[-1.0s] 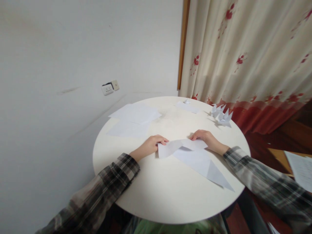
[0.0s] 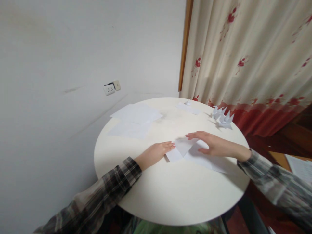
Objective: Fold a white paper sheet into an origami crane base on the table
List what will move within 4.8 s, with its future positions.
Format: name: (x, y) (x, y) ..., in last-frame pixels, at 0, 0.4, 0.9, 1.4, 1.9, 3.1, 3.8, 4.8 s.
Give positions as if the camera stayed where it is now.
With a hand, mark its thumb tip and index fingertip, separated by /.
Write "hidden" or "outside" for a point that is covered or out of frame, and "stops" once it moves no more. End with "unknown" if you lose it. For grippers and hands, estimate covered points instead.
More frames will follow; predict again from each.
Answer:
partly folded white paper sheet: (194, 153) (197, 146) (193, 146) (193, 146) (191, 139) (191, 152) (200, 142) (198, 145)
left hand: (168, 151)/(177, 149) (164, 150)/(175, 148) (158, 150)/(165, 150) (156, 151)/(166, 150) (161, 148)/(163, 152) (167, 159)/(167, 146) (174, 161)/(172, 149) (167, 149)/(175, 147)
right hand: (200, 150)/(188, 140) (175, 161)/(167, 154) (174, 161)/(168, 159) (176, 160)/(167, 158) (171, 141)/(167, 142) (174, 131)/(171, 126) (174, 140)/(174, 142) (187, 156)/(182, 156)

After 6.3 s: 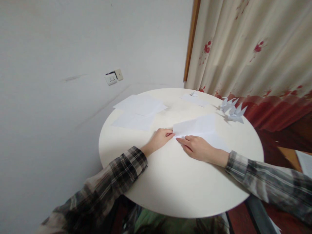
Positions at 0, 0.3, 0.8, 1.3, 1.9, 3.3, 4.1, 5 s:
partly folded white paper sheet: (202, 131) (204, 131) (206, 133) (199, 134) (195, 140) (200, 145) (190, 149) (189, 139)
left hand: (174, 135)/(172, 141) (175, 134)/(174, 140) (173, 136)/(177, 136) (169, 141)/(178, 140) (172, 140)/(175, 141) (189, 138)/(192, 135) (188, 143)/(193, 135) unknown
right hand: (183, 146)/(177, 140) (184, 145)/(177, 138) (183, 144)/(182, 144) (186, 146)/(180, 145) (203, 133)/(200, 134) (209, 147)/(198, 142) (205, 151)/(195, 147) (200, 164)/(188, 158)

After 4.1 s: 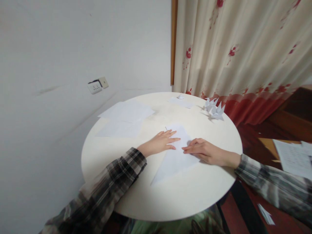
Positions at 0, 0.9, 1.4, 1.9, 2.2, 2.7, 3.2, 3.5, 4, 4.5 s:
partly folded white paper sheet: (178, 155) (176, 145) (176, 144) (179, 148) (180, 149) (180, 149) (182, 146) stops
right hand: (193, 155)/(183, 153) (189, 170)/(177, 165) (189, 166)/(178, 162) (193, 160)/(183, 151) (195, 165)/(182, 151) (196, 166)/(183, 151) (194, 146)/(187, 138) (193, 144)/(188, 137) (195, 153)/(187, 137) (198, 163)/(187, 137)

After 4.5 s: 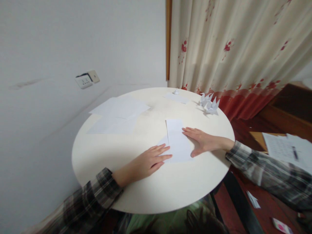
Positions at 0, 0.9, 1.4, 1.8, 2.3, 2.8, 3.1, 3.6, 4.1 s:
partly folded white paper sheet: (176, 142) (171, 140) (170, 140) (171, 140) (173, 134) (178, 144) stops
left hand: (162, 163)/(172, 158) (162, 164)/(172, 157) (162, 164)/(171, 158) (161, 166)/(172, 163) (176, 147)/(175, 148) (173, 146)/(179, 140) (173, 149)/(179, 142) stops
right hand: (192, 158)/(182, 132) (178, 157)/(169, 143) unknown

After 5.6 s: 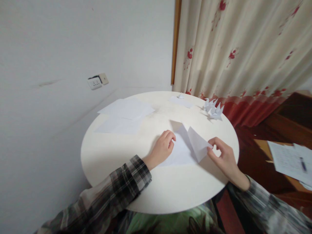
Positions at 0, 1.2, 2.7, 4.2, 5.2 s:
partly folded white paper sheet: (185, 147) (196, 142) (195, 145) (197, 143) (189, 142)
left hand: (170, 141)/(175, 142) (188, 158)/(193, 148) (192, 144)/(188, 142) (196, 164)/(198, 153) (187, 159)/(194, 162)
right hand: (209, 147)/(210, 151) (218, 155)/(223, 160) (218, 156)/(222, 160) (210, 153)/(207, 152) (198, 153)/(187, 142)

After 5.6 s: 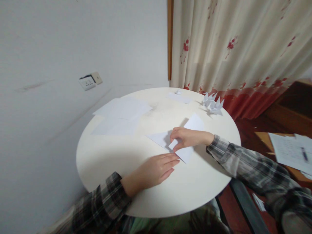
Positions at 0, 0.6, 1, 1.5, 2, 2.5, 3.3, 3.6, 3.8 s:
left hand: (173, 170)/(181, 164) (169, 168)/(176, 164) (157, 156)/(164, 147) (154, 157)/(165, 149) stops
right hand: (173, 153)/(170, 146) (168, 147)/(170, 145) stops

